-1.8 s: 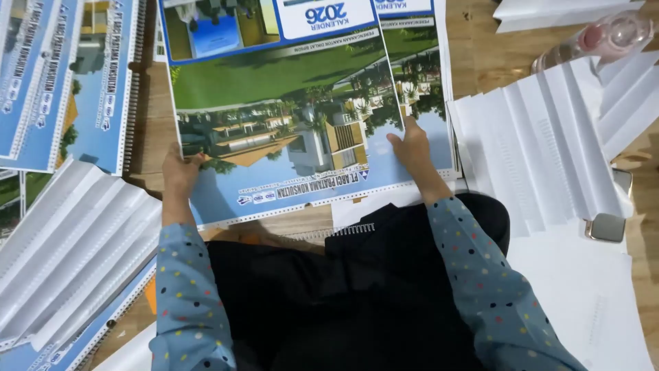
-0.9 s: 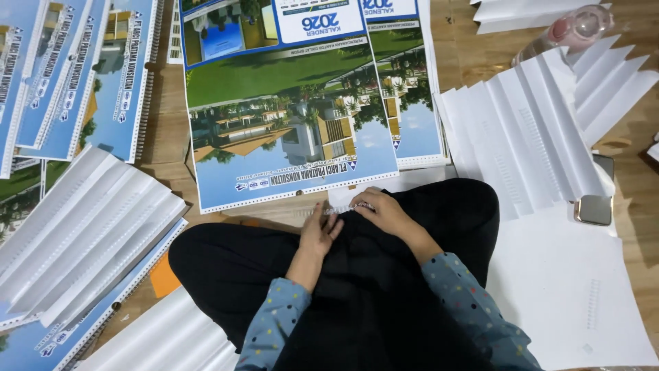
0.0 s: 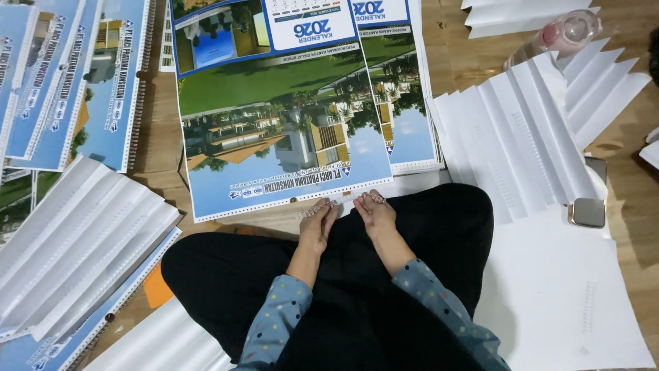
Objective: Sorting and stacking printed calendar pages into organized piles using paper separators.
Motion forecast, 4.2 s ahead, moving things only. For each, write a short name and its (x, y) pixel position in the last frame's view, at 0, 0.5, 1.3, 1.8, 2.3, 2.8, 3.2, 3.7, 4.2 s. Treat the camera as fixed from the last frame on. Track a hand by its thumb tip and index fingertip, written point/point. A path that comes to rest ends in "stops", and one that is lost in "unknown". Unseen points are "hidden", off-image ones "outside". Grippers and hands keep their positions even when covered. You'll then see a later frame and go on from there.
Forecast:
white wire binding coil: (345, 203) (352, 196) (355, 194) (365, 204) (358, 230) stops
left hand: (326, 205)/(324, 201) (327, 194)/(326, 204) (330, 188)/(328, 201) (344, 194)/(339, 203) (304, 199)/(303, 199) (314, 198)/(314, 201) (317, 197)/(316, 201) (318, 196)/(317, 200) (306, 196)/(303, 198)
right hand: (368, 198)/(372, 192) (378, 184)/(377, 190) (381, 185)/(382, 191) (397, 178)/(405, 174) (394, 181)/(398, 180) (381, 184)/(388, 187) (381, 185)/(387, 188) (381, 184)/(387, 188) (387, 180)/(390, 187)

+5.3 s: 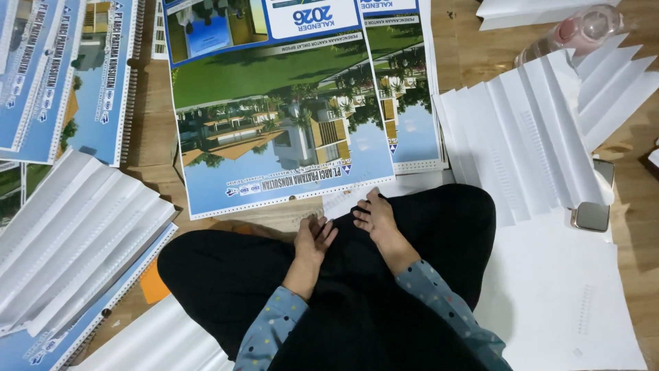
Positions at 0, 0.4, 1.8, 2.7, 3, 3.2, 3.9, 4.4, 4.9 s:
white wire binding coil: (340, 209) (322, 210) (367, 214) (345, 204) (343, 200) (344, 199) (347, 194) stops
left hand: (310, 216)/(315, 217) (308, 211)/(321, 217) (378, 234)/(368, 240) (320, 205)/(324, 205) (317, 199)/(317, 199) (318, 199)/(318, 204) (320, 194)/(320, 203) (320, 190)/(321, 199) (323, 186)/(321, 198)
right hand: (372, 190)/(364, 198) (349, 193)/(350, 200) (378, 198)/(380, 186) (369, 197)/(367, 194) (371, 197)/(372, 193) (368, 199)/(368, 194) (370, 191)/(370, 189) (370, 185)/(370, 187) (371, 183)/(371, 185)

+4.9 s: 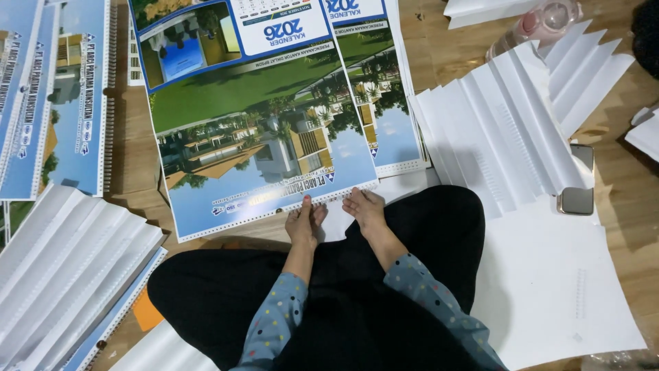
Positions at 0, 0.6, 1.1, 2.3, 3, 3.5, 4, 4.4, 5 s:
2026 wall calendar page set: (255, 108) (255, 107) (256, 108) (255, 109) (256, 110) (264, 99) (274, 89) (262, 93) (262, 93)
white wire binding coil: (333, 197) (335, 196) (335, 196) (333, 196) (333, 196) (363, 164) (373, 164) (360, 164) (360, 164)
left hand: (306, 195)/(307, 208) (304, 201)/(302, 211) (296, 205)/(297, 209) (297, 204)/(286, 212) (282, 206)/(280, 215) (306, 195)/(308, 195) (120, 242)/(120, 237) (98, 290)/(98, 288) (270, 236)/(268, 225)
right hand: (354, 187)/(355, 190) (356, 188)/(363, 189) (358, 188)/(366, 188) (352, 191)/(360, 191) (359, 186)/(365, 190) (385, 149)/(391, 149) (401, 150)/(420, 145) (362, 177)/(366, 166) (277, 229)/(276, 220)

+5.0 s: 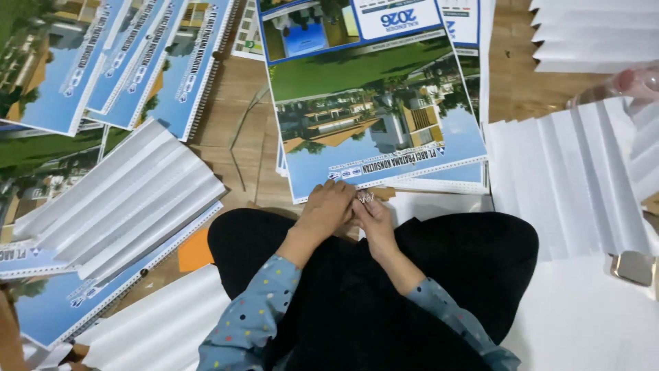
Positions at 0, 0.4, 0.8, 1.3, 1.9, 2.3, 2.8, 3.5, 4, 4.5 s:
white wire binding coil: (364, 197) (326, 209) (333, 206) (344, 227) (326, 214) (337, 199) stops
left hand: (349, 207)/(348, 196) (337, 213)/(346, 217) (319, 207)/(327, 208) (362, 233)/(358, 227) (330, 204)/(327, 203) (320, 198)/(318, 202) (321, 196)/(313, 204) (317, 190)/(316, 200) (310, 194)/(310, 202) (317, 192)/(309, 205)
right hand: (355, 203)/(353, 195) (370, 197)/(367, 202) (370, 199)/(364, 201) (346, 233)/(346, 216) (361, 199)/(359, 202) (358, 193)/(358, 194) (357, 190)/(357, 195) (351, 188)/(356, 192) stops

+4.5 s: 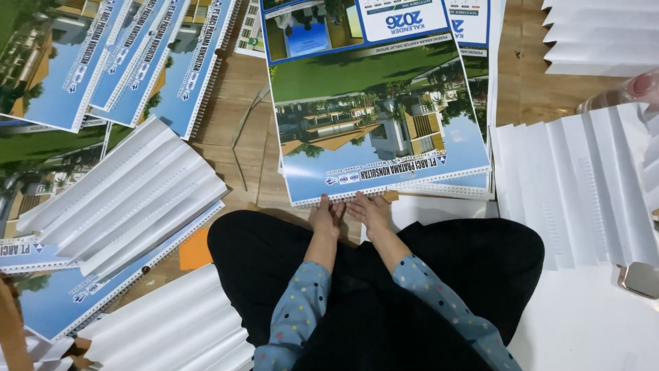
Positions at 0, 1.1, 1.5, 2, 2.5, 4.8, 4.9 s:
2026 wall calendar page set: (372, 85) (375, 81) (375, 80) (375, 75) (373, 73) (290, 31) (165, 6)
white wire binding coil: (446, 175) (448, 173) (449, 169) (452, 160) (451, 155) hidden (233, 4)
white wire binding coil: (340, 197) (341, 197) (341, 197) (348, 193) (345, 193) hidden (203, 174)
left hand: (325, 191)/(316, 204) (312, 197)/(309, 201) (305, 199)/(296, 202) (317, 193)/(307, 193) (323, 195)/(314, 194) (208, 203)/(207, 185) (128, 173)/(110, 158)
right hand: (358, 192)/(364, 196) (365, 191)/(371, 193) (367, 191)/(374, 191) (375, 188)/(378, 183) (375, 186)/(374, 187) (348, 159)/(365, 136) (262, 112)/(276, 81)

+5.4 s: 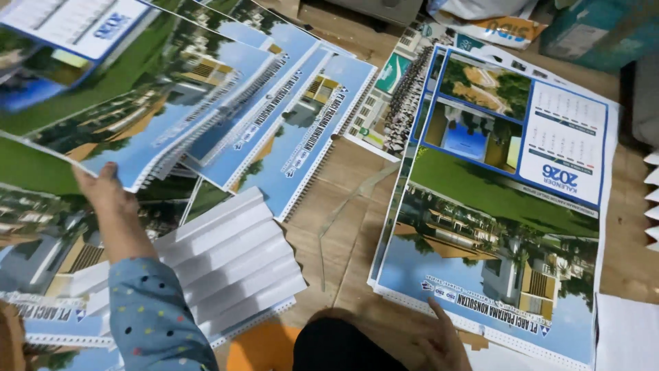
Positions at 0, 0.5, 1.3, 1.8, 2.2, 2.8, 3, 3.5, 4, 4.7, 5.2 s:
2026 wall calendar page set: (129, 77) (251, 104) hidden hidden hidden hidden hidden hidden hidden hidden hidden
2026 wall calendar page set: (499, 201) (499, 201) (489, 207) (497, 209) (494, 207) (494, 207) (494, 208) (493, 206) (497, 212) (500, 212) (505, 214)
right hand: (420, 343)/(431, 302) (476, 368)/(479, 337) outside (640, 368)/(634, 366) outside/(652, 368) (613, 370)/(630, 358) (622, 369)/(636, 358) outside (624, 366)/(643, 370) outside/(644, 353) (652, 364)/(635, 341)

